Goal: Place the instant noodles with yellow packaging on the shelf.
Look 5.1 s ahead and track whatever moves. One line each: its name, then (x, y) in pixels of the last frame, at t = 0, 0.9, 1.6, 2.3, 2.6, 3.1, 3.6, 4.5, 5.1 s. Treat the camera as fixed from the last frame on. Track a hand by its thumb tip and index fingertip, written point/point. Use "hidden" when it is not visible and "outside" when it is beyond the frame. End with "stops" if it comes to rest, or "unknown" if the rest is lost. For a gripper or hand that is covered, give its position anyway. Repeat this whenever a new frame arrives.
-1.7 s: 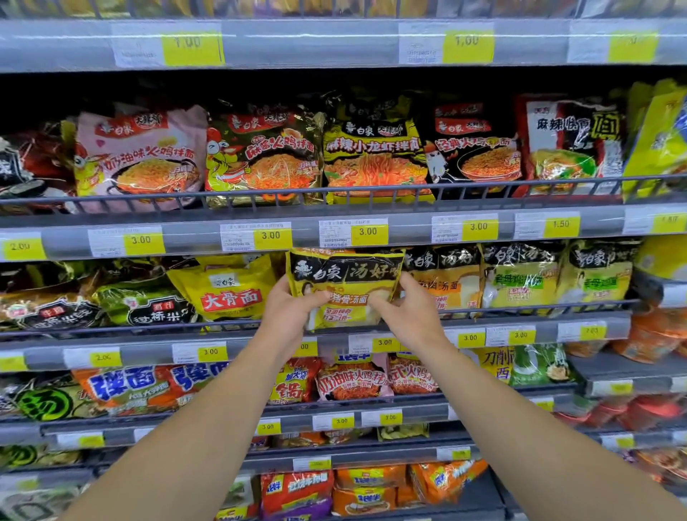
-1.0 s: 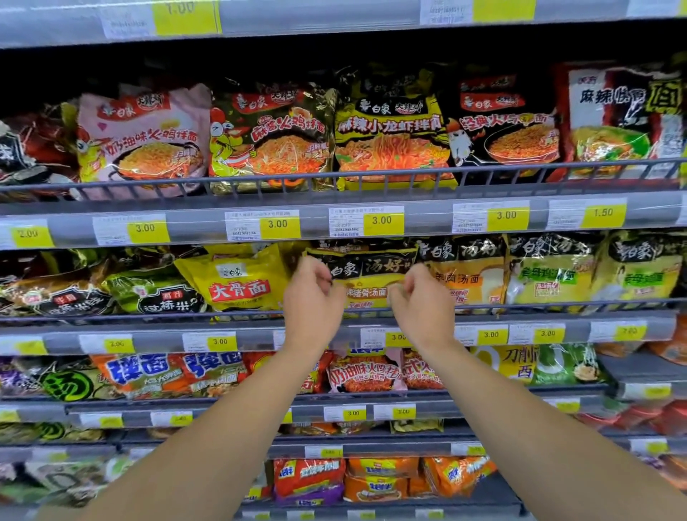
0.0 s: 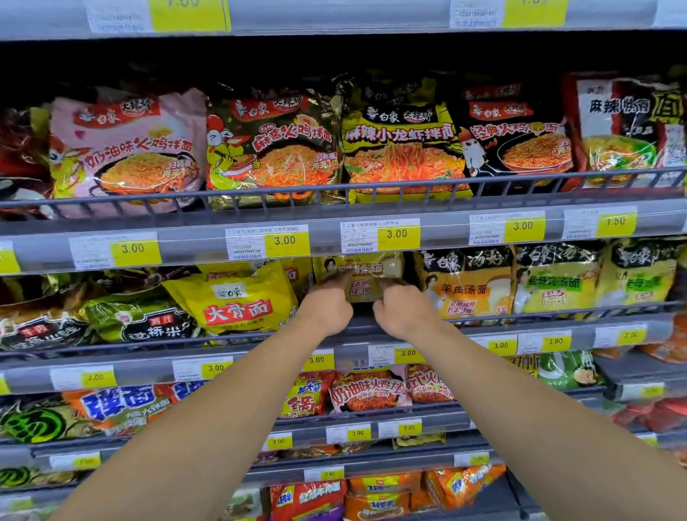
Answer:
left hand: (341, 299)/(350, 265) (319, 369)/(322, 332) outside outside outside outside outside outside outside
right hand: (379, 298)/(389, 313) (354, 393)/(368, 355) outside outside outside outside outside outside outside

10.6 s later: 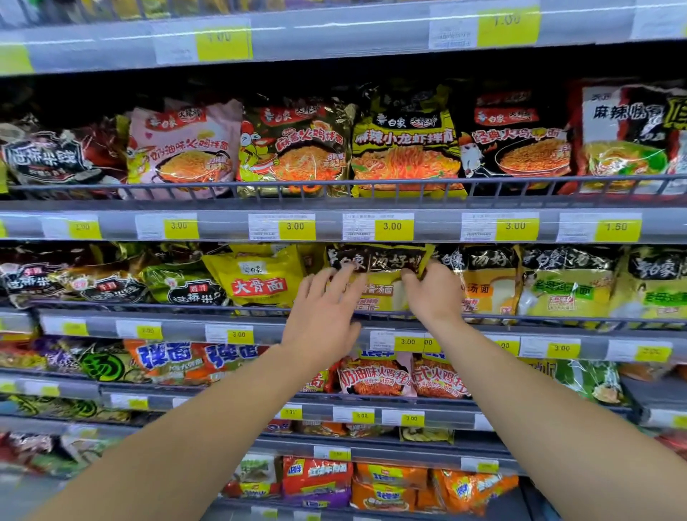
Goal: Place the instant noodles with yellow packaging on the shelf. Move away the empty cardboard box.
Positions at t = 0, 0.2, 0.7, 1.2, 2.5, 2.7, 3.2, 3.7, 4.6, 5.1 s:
open cardboard box: (157, 514) (157, 514) (157, 514) (157, 514) (157, 514) (157, 514) (157, 514) (157, 514) (157, 514) outside
left hand: (357, 322)/(360, 275) (359, 336)/(357, 293) (363, 312)/(349, 261) (348, 312)/(347, 271) (336, 324)/(330, 275) (307, 342)/(307, 294) (160, 489)/(182, 436) outside outside outside
right hand: (405, 267)/(413, 280) (403, 274)/(415, 278) (395, 300)/(397, 261) (403, 312)/(401, 271) (377, 331)/(384, 286) (342, 347)/(357, 303) outside/(222, 475) outside outside outside

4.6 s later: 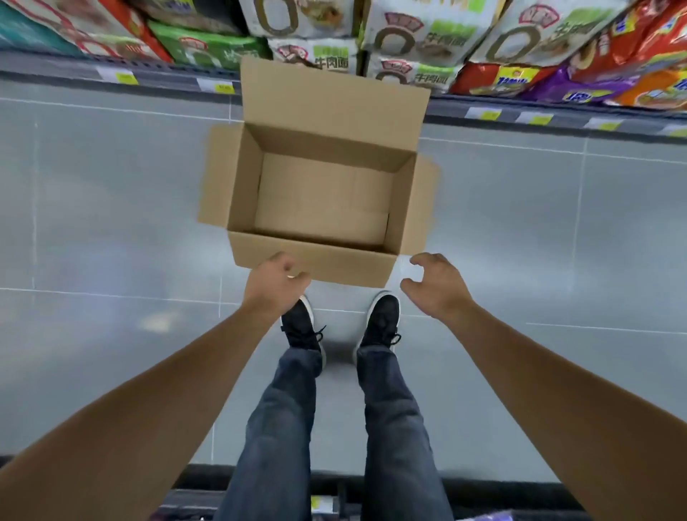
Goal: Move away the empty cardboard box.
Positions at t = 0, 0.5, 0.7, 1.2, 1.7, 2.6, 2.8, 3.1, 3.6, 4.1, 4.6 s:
open cardboard box: (321, 193) (324, 195) (325, 195) (385, 190) outside outside outside outside outside outside outside
left hand: (306, 273)/(296, 266) (314, 241)/(310, 252) (315, 244)/(315, 248) (345, 260)/(342, 262) (621, 347)/(595, 335) outside outside outside outside outside outside
right hand: (406, 279)/(411, 258) (395, 244)/(402, 238) (397, 243)/(395, 243) (474, 310)/(468, 307) outside outside outside outside outside outside outside

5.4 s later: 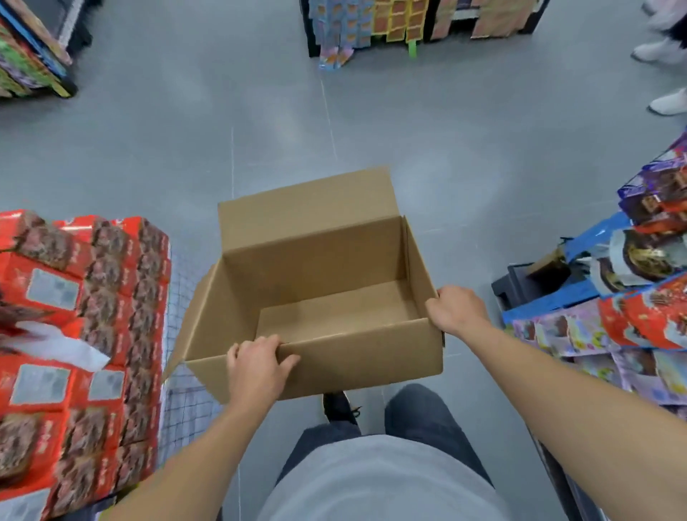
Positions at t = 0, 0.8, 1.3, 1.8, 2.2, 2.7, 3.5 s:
open cardboard box: (317, 294) (434, 90) (509, 44) (614, 52) (665, 87) (648, 130) (582, 204)
left hand: (295, 350)/(282, 356) (402, 113)/(392, 109) (475, 45)/(468, 40) (588, 38)/(586, 36) (649, 63)/(646, 63) (650, 106)/(652, 108) (578, 173)/(576, 177)
right hand: (439, 303)/(438, 312) (507, 137)/(504, 142) (546, 97)/(537, 105) (615, 108)/(604, 112) (625, 121)/(612, 124) (589, 127)/(583, 127) (529, 193)/(524, 196)

